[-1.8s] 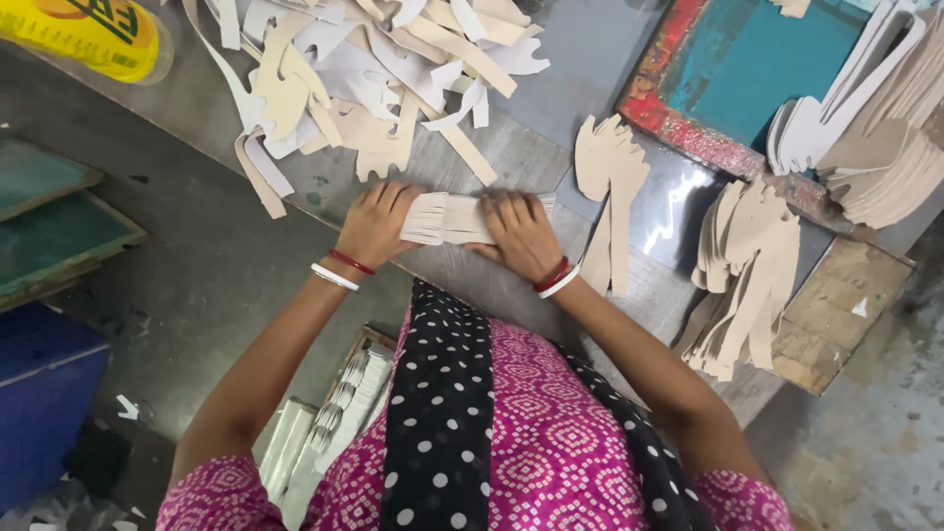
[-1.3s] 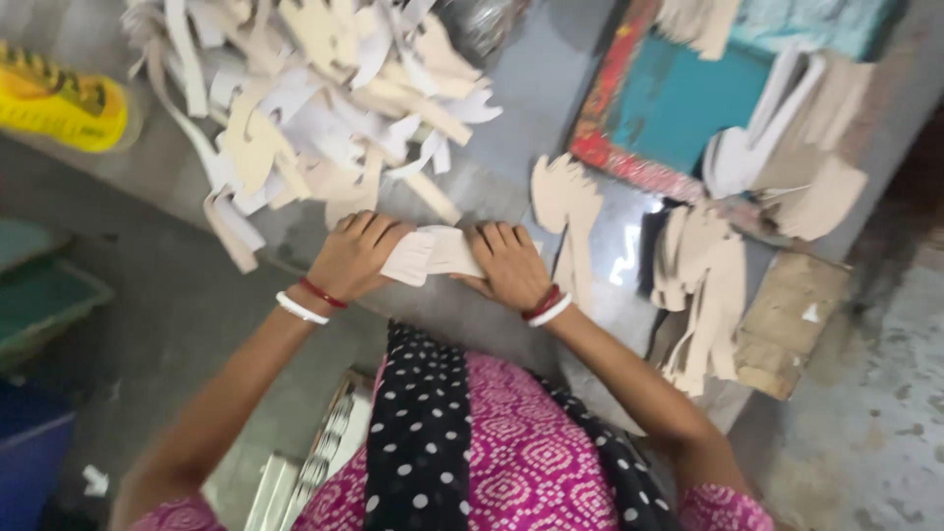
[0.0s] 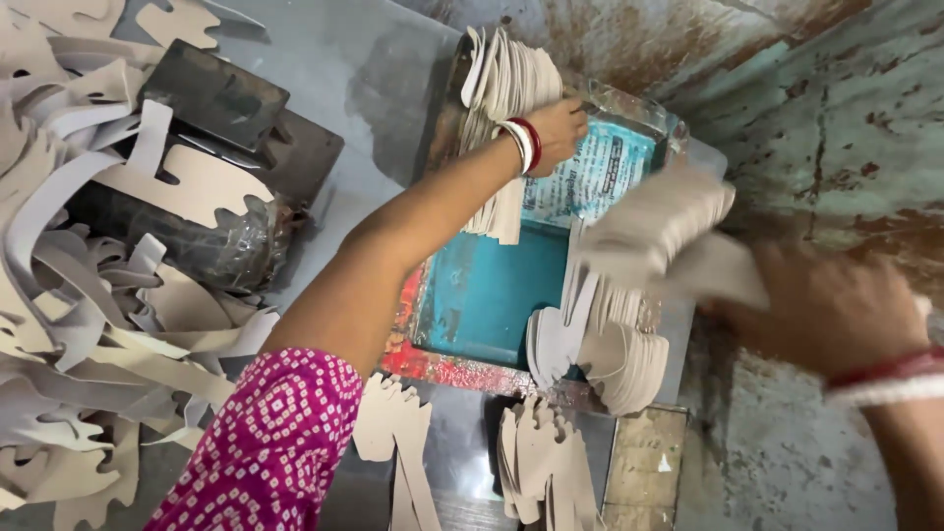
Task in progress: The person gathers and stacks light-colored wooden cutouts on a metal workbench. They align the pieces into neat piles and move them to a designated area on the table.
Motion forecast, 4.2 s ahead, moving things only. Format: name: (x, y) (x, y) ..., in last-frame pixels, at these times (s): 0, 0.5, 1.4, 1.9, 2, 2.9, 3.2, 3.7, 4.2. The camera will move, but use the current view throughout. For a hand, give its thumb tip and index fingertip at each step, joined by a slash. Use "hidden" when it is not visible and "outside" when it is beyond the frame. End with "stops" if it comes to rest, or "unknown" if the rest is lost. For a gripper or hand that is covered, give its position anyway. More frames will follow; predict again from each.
thick aligned stack of beige cutouts: (686, 248) (587, 174) (588, 188) (581, 163) (578, 156) (569, 126) (562, 171) (553, 159) (551, 170)
upright row of beige cutouts: (499, 118) (518, 150) (512, 141) (514, 142) (515, 139) (516, 128) (516, 128) (509, 126) (510, 157)
left hand: (545, 160)/(544, 150) (523, 158)/(539, 129) (556, 170)/(541, 126) (540, 153)/(535, 139) (539, 150)/(538, 138) (620, 145)/(624, 124) (614, 107)/(617, 102) (594, 139)/(598, 104) (600, 145)/(607, 94)
right hand: (717, 297)/(771, 273) (554, 203)/(601, 207) (543, 197)/(609, 205) (537, 184)/(596, 164) (534, 180)/(592, 160) (532, 186)/(553, 166) (536, 184)/(574, 165) (534, 174)/(571, 161) (579, 164)/(599, 148)

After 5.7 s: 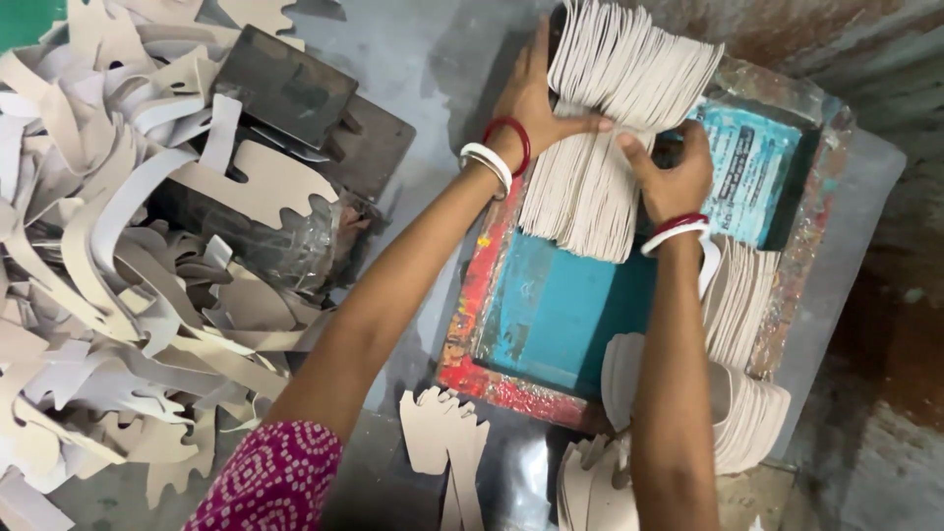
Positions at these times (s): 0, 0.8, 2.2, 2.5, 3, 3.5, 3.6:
thick aligned stack of beige cutouts: (627, 133) (620, 124) outside stops
thin stack of beige cutouts: (451, 447) (451, 447) (469, 459) (471, 463) outside hidden hidden
loose pile of beige cutouts: (597, 491) (597, 491) (597, 491) (597, 491) outside (663, 521) (664, 512)
upright row of beige cutouts: (578, 121) (575, 118) outside stops
left hand: (607, 125)/(533, 10) (603, 151)/(554, 37) (445, 471)/(445, 433) (445, 489)/(447, 450) outside/(733, 522) (669, 491)/(696, 470) (672, 485)/(697, 462)
right hand: (623, 137)/(666, 126) (636, 129)/(655, 111) (476, 490)/(507, 455) (475, 467)/(487, 469) outside/(670, 524) outside outside

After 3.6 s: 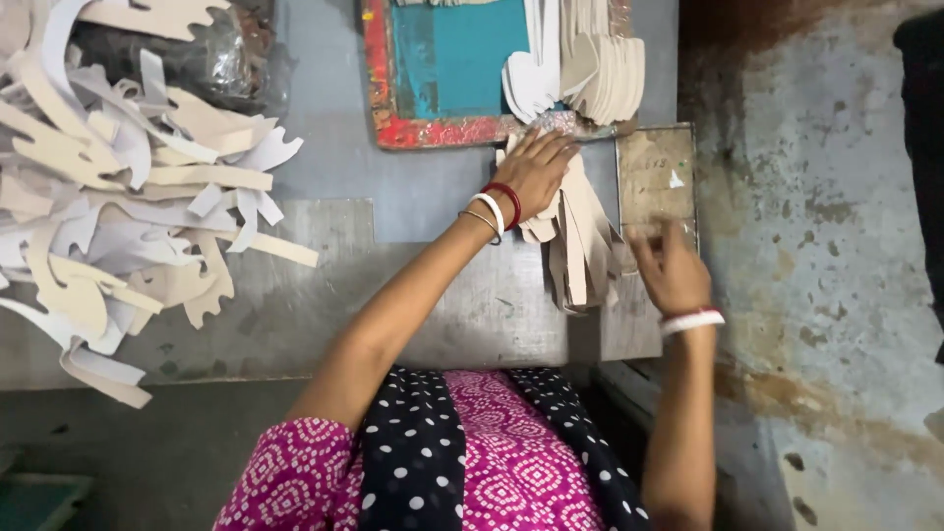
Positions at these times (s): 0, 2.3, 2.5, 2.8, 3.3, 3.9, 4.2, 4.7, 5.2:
loose pile of beige cutouts: (572, 218) hidden (433, 130) (402, 198) (392, 220) (403, 219) (405, 210) (398, 234) (373, 232)
left hand: (559, 174)/(573, 145) (457, 169)/(424, 114) (450, 269)/(428, 187) (405, 320)/(394, 253) (383, 286)/(358, 243) (401, 283)/(358, 204) (409, 280)/(374, 215) (395, 302)/(370, 243) (368, 299)/(331, 229)

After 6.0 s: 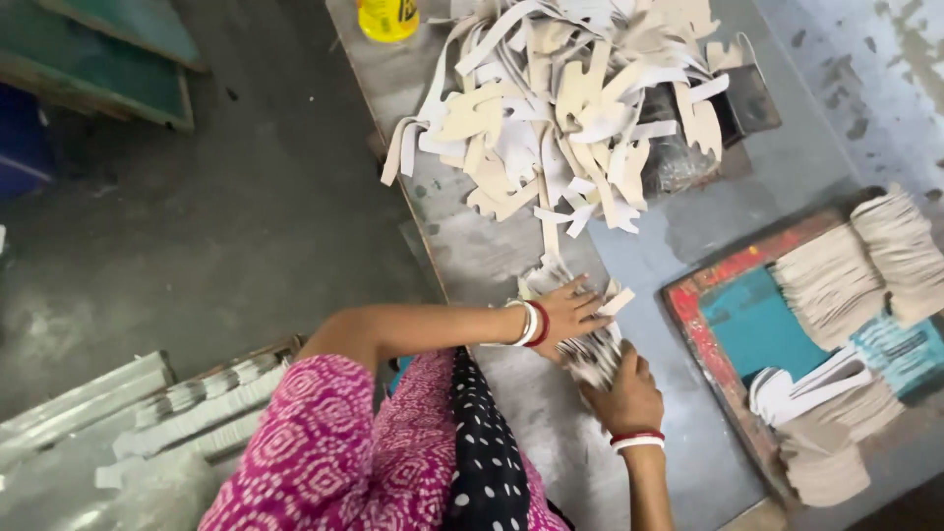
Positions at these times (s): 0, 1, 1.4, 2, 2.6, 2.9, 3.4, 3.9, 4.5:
left hand: (560, 364)/(611, 315) (569, 360)/(617, 311) (544, 373)/(606, 318) (540, 351)/(567, 323) (554, 342)/(574, 328) (557, 352)/(574, 319) (561, 363)/(579, 348) (566, 363)/(585, 355) (556, 365)/(578, 357)
right hand: (587, 383)/(629, 344) (575, 382)/(622, 341) (576, 390)/(619, 347) (601, 388)/(622, 345) (581, 386)/(619, 342) (607, 380)/(640, 346) (624, 356)/(640, 333) (615, 374)/(645, 337) (577, 382)/(626, 345)

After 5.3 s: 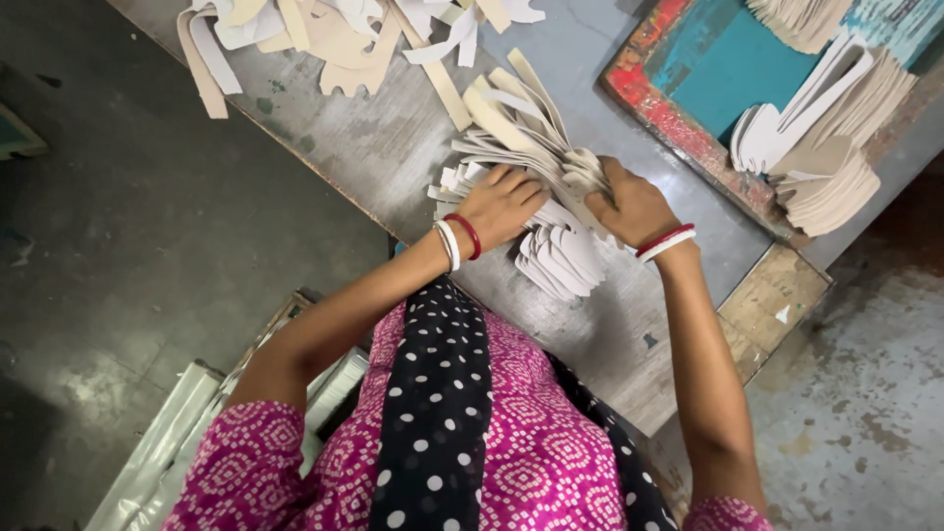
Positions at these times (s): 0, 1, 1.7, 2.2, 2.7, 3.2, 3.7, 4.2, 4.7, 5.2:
loose pile of beige cutouts: (543, 180) (560, 178) (549, 182) (567, 170) (571, 168) (580, 169) (564, 173) (566, 176) (562, 177) (543, 186)
left hand: (524, 216)/(545, 193) (535, 212)/(549, 200) (537, 207)/(542, 198) (498, 205)/(494, 172) (465, 160)/(453, 122) (565, 211)/(590, 153) (543, 231)/(565, 174) (543, 231)/(586, 166) (541, 221)/(568, 140) (531, 224)/(568, 145)
right hand: (588, 201)/(596, 163) (605, 223)/(608, 178) (530, 271)/(582, 199) (598, 236)/(623, 170) (607, 235)/(629, 174) (616, 225)/(640, 173) (567, 238)/(619, 181) (563, 242)/(610, 180) (573, 242)/(616, 187) (565, 248)/(604, 187)

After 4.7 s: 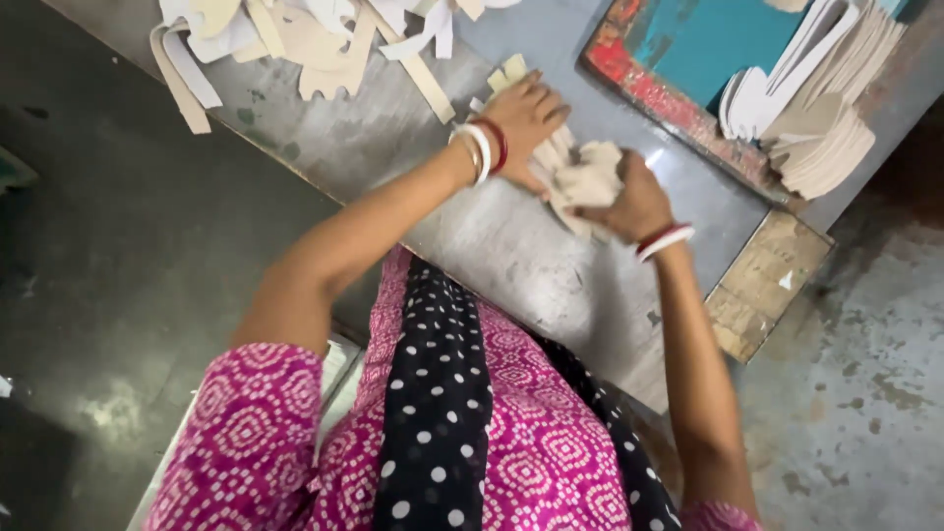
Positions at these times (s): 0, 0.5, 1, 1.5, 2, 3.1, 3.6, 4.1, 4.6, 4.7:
loose pile of beige cutouts: (558, 155) (537, 166) (543, 176) (547, 182) (541, 169) (551, 175) (568, 182) (578, 183) (572, 173) (573, 170)
left hand: (539, 202)/(561, 115) (528, 206)/(561, 122) (535, 196)/(529, 176) (521, 204)/(519, 159) (541, 223)/(562, 192) (559, 230)/(595, 150) (541, 225)/(577, 167) (563, 204)/(586, 167) (556, 201)/(579, 168) (551, 202)/(580, 163)
right hand: (573, 222)/(614, 161) (564, 229)/(601, 163) (581, 228)/(610, 180) (568, 237)/(621, 160) (574, 234)/(622, 151) (567, 249)/(635, 187) (562, 251)/(581, 208) (582, 246)/(590, 205) (599, 270)/(626, 241) (569, 256)/(588, 233)

